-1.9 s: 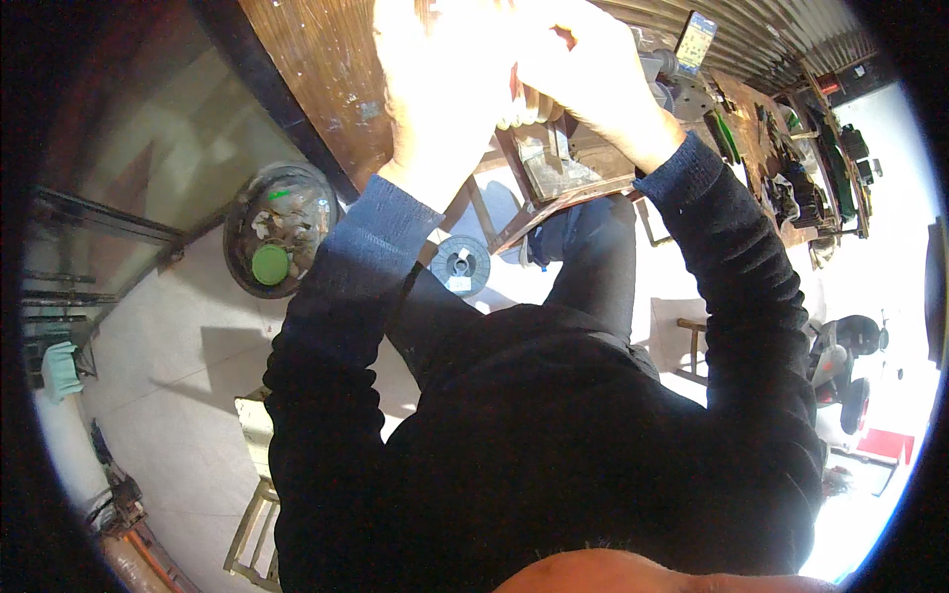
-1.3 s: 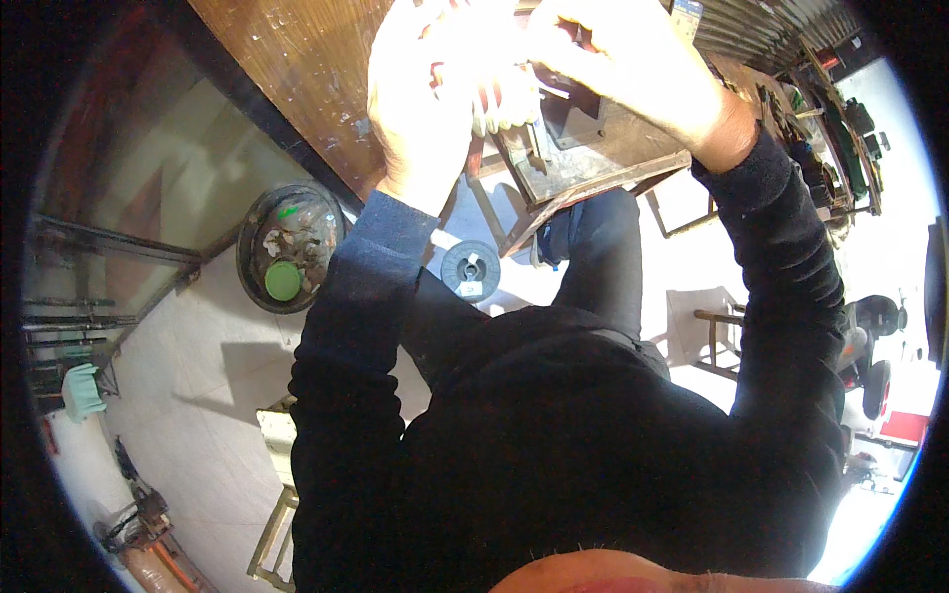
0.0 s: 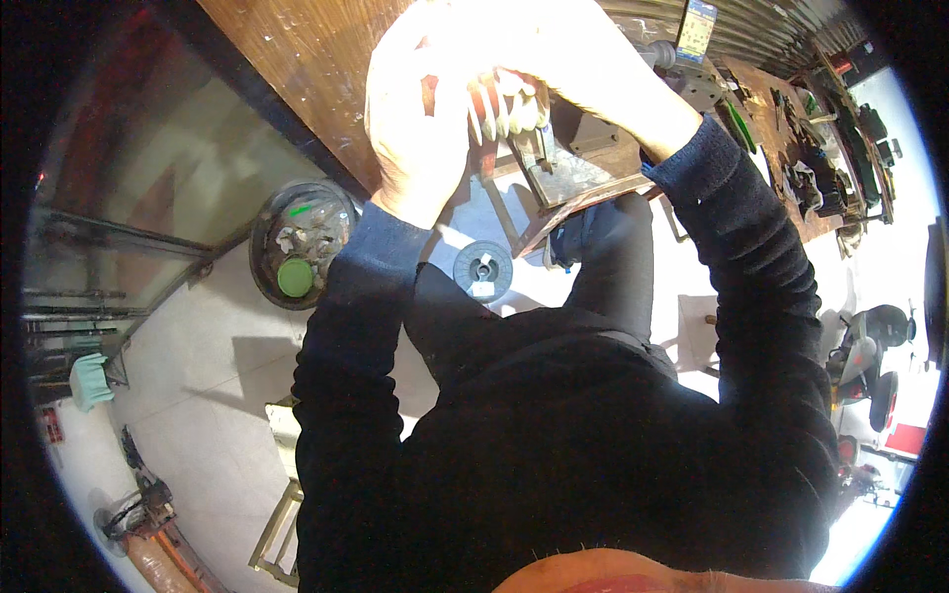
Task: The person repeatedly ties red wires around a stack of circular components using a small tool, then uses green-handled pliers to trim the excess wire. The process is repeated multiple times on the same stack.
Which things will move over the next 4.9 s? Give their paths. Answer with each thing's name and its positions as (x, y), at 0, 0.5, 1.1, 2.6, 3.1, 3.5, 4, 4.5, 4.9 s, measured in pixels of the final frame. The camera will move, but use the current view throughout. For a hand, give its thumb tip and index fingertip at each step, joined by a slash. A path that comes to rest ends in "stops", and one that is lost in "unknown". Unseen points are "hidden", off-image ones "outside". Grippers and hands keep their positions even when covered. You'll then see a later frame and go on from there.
coil winding form with stacked discs: (501, 86) (494, 87) (498, 90) (494, 82) (494, 82) (502, 87) (492, 83) (483, 76) (484, 76)
left hand: (452, 67)/(439, 47) (478, 43)/(464, 10) (482, 52)/(466, 14) (473, 60)/(439, 11) (493, 45)/outside (507, 47)/outside (497, 41)/outside (484, 33)/outside (499, 83)/(503, 3)
right hand: (568, 36)/(452, 7) (508, 49)/(458, 18) (508, 63)/(472, 24) (503, 53)/(451, 22) (513, 42)/(462, 19) (531, 54)/outside (495, 53)/(469, 14) (547, 35)/(503, 37) (554, 85)/(553, 62)

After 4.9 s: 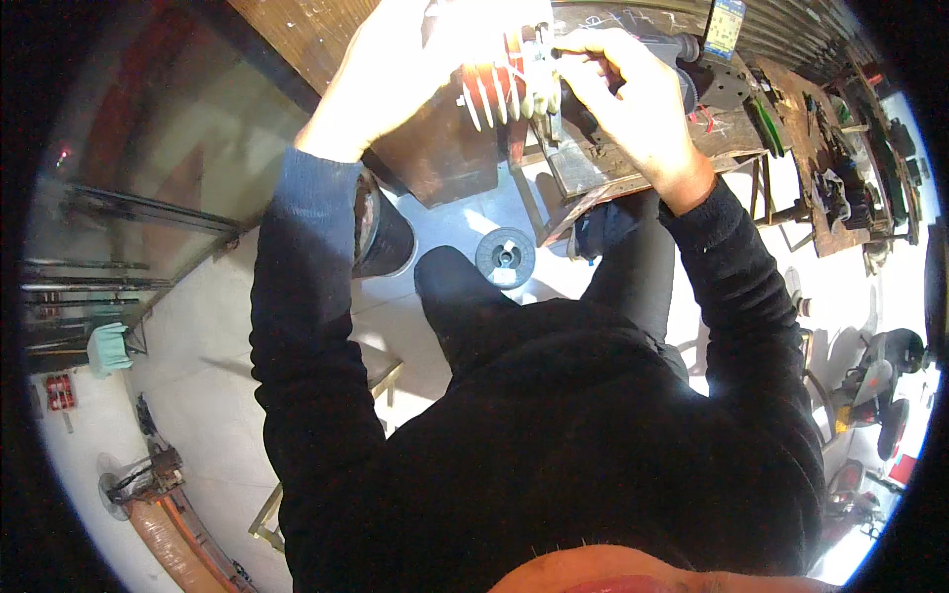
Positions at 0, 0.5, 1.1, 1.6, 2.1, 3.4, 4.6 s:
coil winding form with stacked discs: (497, 62) (514, 49) (516, 52) (519, 49) (499, 43) stops
red tie string: (507, 70) (485, 68) (471, 71) (472, 71) hidden (554, 77) (554, 77)
red tie string: hidden hidden hidden (682, 93) (723, 118) (690, 213) (708, 133)
left hand: (511, 70)/outside (495, 59)/outside (465, 76)/outside (465, 81)/outside (591, 126)/(578, 69) (636, 143)/(643, 135) (642, 147)/(634, 142)
right hand: (571, 74)/(570, 50) (650, 141)/(651, 117) (704, 116)/(703, 107) (697, 83)/(699, 79) (728, 96)/(717, 87) (708, 155)/(685, 108) (796, 130)/(795, 103)

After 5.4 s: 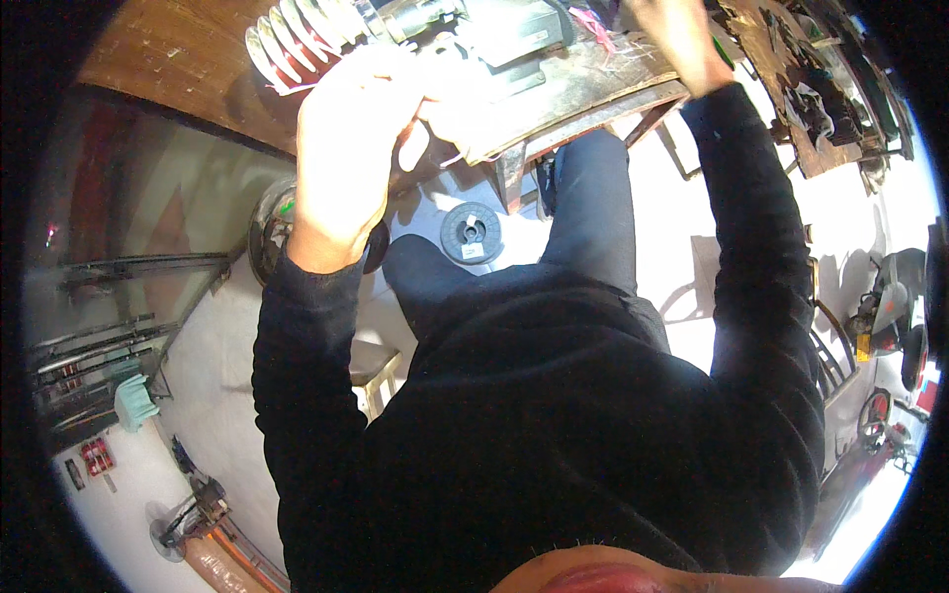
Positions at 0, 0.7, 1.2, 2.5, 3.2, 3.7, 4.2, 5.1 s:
red tie string: (437, 133) (361, 134) (387, 197) hidden hidden hidden hidden hidden
left hand: (405, 73)/(424, 76) (285, 107)/(286, 93) (323, 147)/(329, 129) (324, 87)/(323, 61) (326, 86)/(332, 59) (319, 90)/(326, 62) (320, 88)/(326, 62) (315, 77)/(324, 60)
right hand: outside (580, 127)/(573, 112) (400, 156)/(390, 136) (340, 119)/(328, 84) (353, 83)/(362, 67) (347, 82)/(327, 62) (328, 85)/(323, 78) (264, 125)/(242, 108)

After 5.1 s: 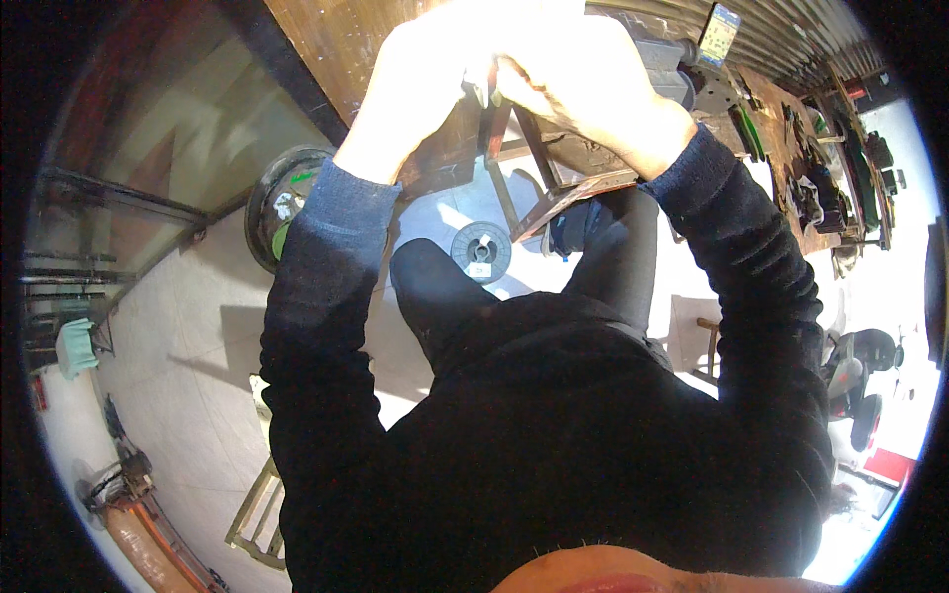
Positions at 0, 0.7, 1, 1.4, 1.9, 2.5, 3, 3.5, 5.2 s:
coil winding form with stacked discs: (486, 52) (486, 52) (486, 52) (486, 52) (486, 52) (525, 65) (514, 55) (516, 50) (521, 62)
red tie string: hidden hidden (532, 45) hidden hidden hidden hidden (515, 33) hidden
left hand: (478, 41)/(485, 30) (490, 38)/(486, 17) (476, 56)/(471, 42) (454, 66)/(447, 49) (489, 49)/(492, 27) (502, 33)/(502, 9) (493, 38)/(489, 9) (486, 32)/(481, 2) (505, 32)/outside
right hand: (517, 56)/(471, 21) (544, 60)/(518, 29) (603, 62)/(584, 33) (570, 42)/outside (579, 54)/(466, 28) (567, 25)/outside (520, 41)/outside (551, 30)/(520, 19) (539, 21)/outside

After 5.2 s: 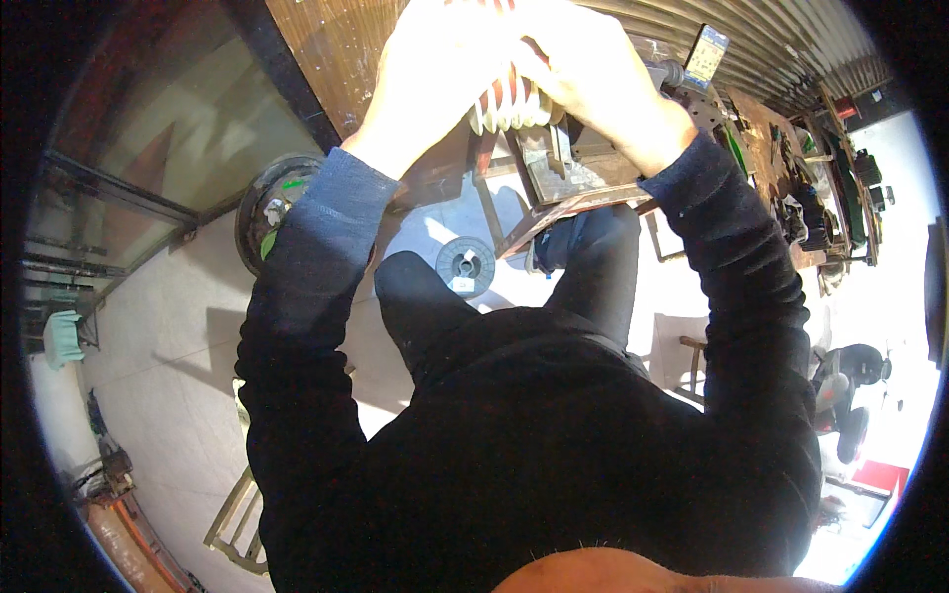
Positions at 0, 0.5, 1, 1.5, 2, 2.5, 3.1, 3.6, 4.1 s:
coil winding form with stacked discs: (509, 82) (499, 70) (498, 68) (503, 61) (500, 55) (494, 50) (485, 54) stops
red tie string: hidden hidden hidden (680, 134) (680, 134) (668, 132) (658, 132) (697, 125) (695, 145)
left hand: (495, 52)/(495, 12) (497, 48)/(499, 5) (473, 34)/outside (481, 41)/outside (480, 27)/outside (474, 40)/outside (389, 53)/outside (405, 59)/outside (411, 46)/(396, 5)
right hand: (523, 45)/(486, 5) (515, 56)/(506, 7) (530, 74)/(526, 49) (544, 84)/(560, 63) (598, 94)/(609, 55) (686, 128)/(685, 123) (665, 136)/(665, 125) (718, 115)/(713, 117) (688, 115)/(673, 116)

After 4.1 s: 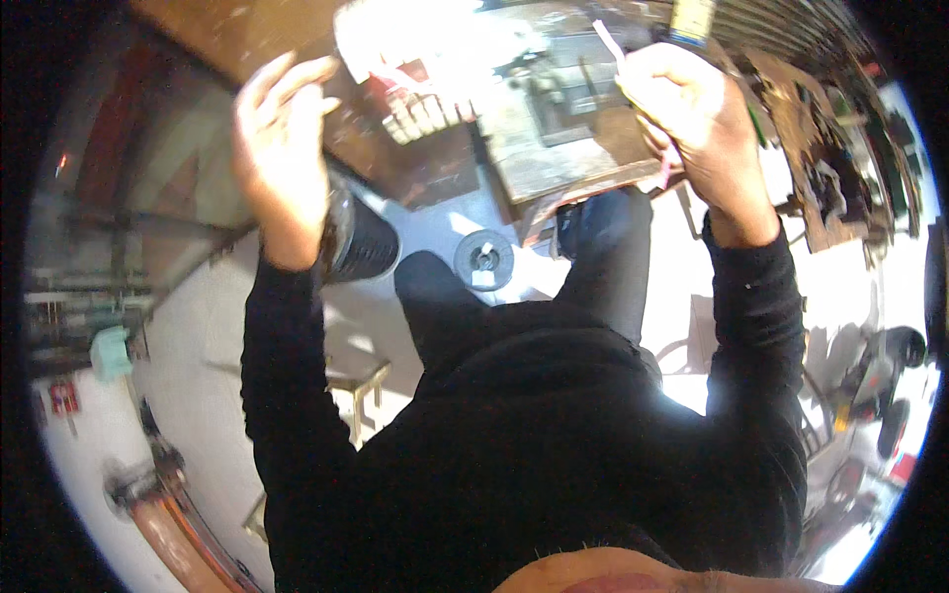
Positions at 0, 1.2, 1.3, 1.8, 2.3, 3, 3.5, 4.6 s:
coil winding form with stacked discs: (408, 71) (396, 86) (393, 89) (371, 100) (337, 141) (337, 141) (337, 141) (351, 124)
red tie string: (652, 119) (447, 85) (448, 85) (438, 84) (427, 84) hidden hidden hidden
left hand: (313, 96)/(293, 61) (386, 100)/(394, 81) (389, 101)/(397, 81) (400, 94)/(409, 76) (376, 103)/(380, 82) (349, 121)/(349, 91) (365, 103)/(364, 72) (376, 76)/(375, 48)
right hand: (625, 85)/(613, 89) (466, 123)/(433, 105) (463, 120)/(434, 103) (444, 108)/(425, 96) (461, 113)/(460, 90) (436, 71)/(402, 75) (304, 122)/(286, 92) (380, 98)/(357, 60)

